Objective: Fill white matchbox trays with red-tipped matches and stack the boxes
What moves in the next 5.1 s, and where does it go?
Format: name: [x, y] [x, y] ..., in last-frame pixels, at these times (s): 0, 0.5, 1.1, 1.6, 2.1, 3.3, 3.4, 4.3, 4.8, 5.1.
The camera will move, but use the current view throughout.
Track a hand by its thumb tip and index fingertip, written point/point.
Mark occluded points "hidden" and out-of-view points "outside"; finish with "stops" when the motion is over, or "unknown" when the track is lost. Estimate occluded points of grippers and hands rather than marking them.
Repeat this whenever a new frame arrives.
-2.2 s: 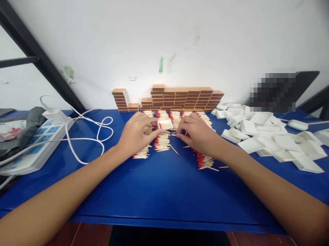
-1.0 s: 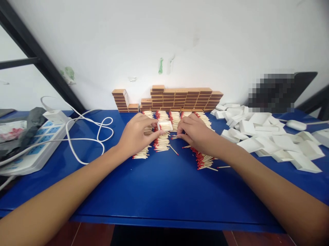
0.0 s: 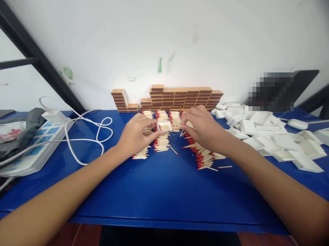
white matchbox tray with matches: [164, 126] [171, 133] [167, 127] [164, 124] [165, 125] [160, 118] [159, 118] [160, 119] [161, 120] [163, 124]
red-tipped match: [180, 128] [170, 130] hidden hidden hidden hidden hidden hidden hidden hidden
red-tipped match: hidden hidden [183, 132] [182, 133] [182, 135] [176, 132] [176, 133] [175, 135] [175, 135] [177, 129]
left hand: [165, 133]/[160, 125] [170, 141]/[165, 130] [167, 134]/[161, 126] [164, 131]/[158, 123] [165, 132]/[158, 125] [159, 124]/[154, 118] [159, 124]/[154, 118] [159, 125]/[155, 118] [160, 126]/[156, 119] [163, 131]/[158, 123]
right hand: [180, 125]/[182, 129] [173, 129]/[174, 133] [180, 122]/[179, 126] [184, 132]/[181, 134] [185, 135]/[183, 139] [178, 129]/[180, 132] [178, 130]/[181, 133] [179, 132]/[181, 136] [178, 131]/[180, 135] [180, 124]/[182, 129]

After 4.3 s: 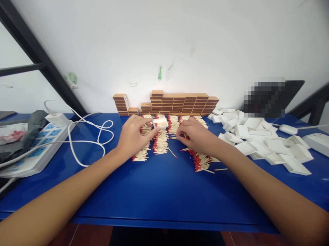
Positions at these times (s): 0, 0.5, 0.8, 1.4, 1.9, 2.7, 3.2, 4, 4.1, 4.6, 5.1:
white matchbox tray with matches: [160, 123] [161, 123] [163, 128] [168, 132] [168, 132] [162, 125] [163, 126] [163, 126] [163, 126] [163, 128] [167, 131]
red-tipped match: [174, 138] [174, 138] [176, 133] [171, 128] hidden hidden hidden hidden hidden hidden hidden
red-tipped match: hidden hidden hidden hidden hidden [173, 135] [173, 135] [173, 137] [173, 135] [177, 125] [170, 131]
left hand: [159, 128]/[155, 122] [160, 129]/[156, 123] [163, 134]/[158, 126] [167, 139]/[162, 130] [168, 140]/[164, 130] [162, 130]/[157, 125] [164, 133]/[157, 127] [164, 133]/[157, 128] [164, 133]/[157, 128] [164, 134]/[159, 127] [167, 138]/[161, 133]
right hand: [178, 136]/[179, 139] [177, 134]/[179, 138] [179, 128]/[181, 132] [176, 128]/[177, 130] [172, 132]/[173, 136] [177, 135]/[176, 136] [175, 135]/[174, 135] [175, 134]/[178, 137] [176, 134]/[179, 136] [180, 124]/[183, 127] [174, 130]/[178, 133]

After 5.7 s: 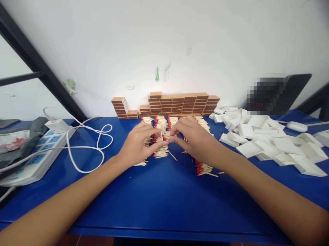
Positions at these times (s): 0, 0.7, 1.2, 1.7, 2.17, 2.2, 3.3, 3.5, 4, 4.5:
white matchbox tray with matches: [168, 136] [168, 135] [167, 135] [159, 126] [159, 127] [160, 127] [159, 128] [159, 128] stops
left hand: [168, 144]/[164, 135] [168, 144]/[163, 135] [166, 141]/[161, 134] [159, 131]/[154, 125] [160, 132]/[155, 126] [160, 132]/[155, 126] [158, 133]/[154, 127] [159, 134]/[154, 127] stops
right hand: [170, 137]/[173, 138] [172, 135]/[176, 137] [174, 129]/[179, 134] [176, 136]/[176, 137] [176, 136]/[177, 138] [176, 136]/[177, 138] [174, 137]/[174, 139] [175, 137]/[177, 140] [175, 138]/[178, 140] [174, 140]/[179, 141]

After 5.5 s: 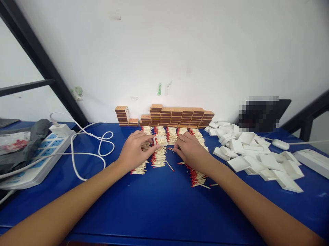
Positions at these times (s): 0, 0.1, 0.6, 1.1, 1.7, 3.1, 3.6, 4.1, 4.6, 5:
white matchbox tray with matches: [161, 141] [161, 141] [161, 142] [168, 149] [159, 135] [158, 137] [159, 139] stops
red-tipped match: [170, 165] [170, 165] [170, 165] [170, 165] [170, 165] [164, 168] [160, 170] [159, 170] [160, 172] hidden
left hand: [161, 146]/[157, 139] [161, 146]/[157, 139] [161, 147]/[157, 139] [167, 155]/[165, 146] [158, 141]/[154, 135] [159, 143]/[154, 137] [160, 144]/[154, 139] stops
right hand: [174, 148]/[177, 150] [174, 149]/[176, 151] [174, 146]/[177, 148] [170, 144]/[171, 147] [171, 157]/[174, 160] [161, 163]/[164, 165] [169, 169]/[167, 170] [163, 168]/[163, 170] [166, 169]/[168, 174] [168, 158]/[171, 162]

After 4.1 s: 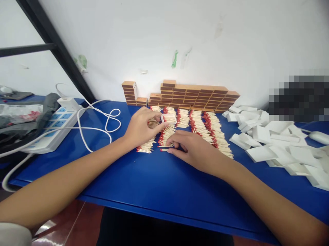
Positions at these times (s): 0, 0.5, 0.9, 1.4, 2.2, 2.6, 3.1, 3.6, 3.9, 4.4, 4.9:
white matchbox tray with matches: [169, 118] [169, 119] [168, 119] [175, 128] [176, 129] [177, 129] [177, 130] [177, 131] [176, 127] [172, 120] [173, 123]
left hand: [169, 124]/[164, 119] [169, 124]/[163, 120] [170, 125]/[164, 120] [175, 135]/[171, 128] [175, 135]/[172, 128] [175, 135]/[171, 130] [175, 135]/[171, 131] [175, 136]/[173, 129] [174, 132]/[171, 128] [171, 125]/[166, 121] [172, 127]/[168, 123]
right hand: [170, 149]/[169, 151] [173, 150]/[174, 155] [176, 140]/[178, 143] [182, 127]/[184, 131] [183, 128]/[184, 131] [183, 128]/[185, 132] [182, 129]/[184, 133] [182, 128]/[183, 130] [184, 126]/[183, 128] [172, 149]/[172, 149] [169, 148]/[169, 151]

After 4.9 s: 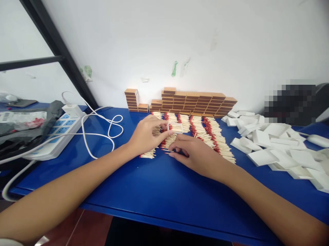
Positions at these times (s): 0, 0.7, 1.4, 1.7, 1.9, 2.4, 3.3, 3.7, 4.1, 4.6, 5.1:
white matchbox tray with matches: [175, 128] [176, 130] [177, 132] [180, 134] [179, 135] [181, 136] [181, 136] [172, 123] [174, 125] [174, 126] [175, 128]
red-tipped match: [169, 153] [169, 155] [183, 132] [181, 133] [180, 134] hidden hidden hidden hidden hidden hidden
red-tipped match: hidden [169, 151] [169, 151] [169, 151] [169, 151] [169, 151] [169, 151] [169, 151] [168, 152] [170, 153] [179, 130]
left hand: [175, 132]/[170, 127] [175, 134]/[170, 130] [177, 139]/[172, 133] [178, 141]/[175, 133] [178, 141]/[175, 133] [178, 142]/[177, 133] [179, 142]/[177, 133] [172, 128]/[168, 123] [173, 130]/[168, 126] [174, 132]/[168, 128] [176, 134]/[170, 129]
right hand: [172, 153]/[172, 156] [175, 153]/[177, 156] [187, 132]/[191, 135] [183, 133]/[188, 136] [183, 133]/[188, 137] [183, 133]/[187, 136] [184, 134]/[187, 137] [178, 144]/[178, 147] [177, 152]/[177, 156] [175, 152]/[176, 156] [184, 131]/[186, 135]

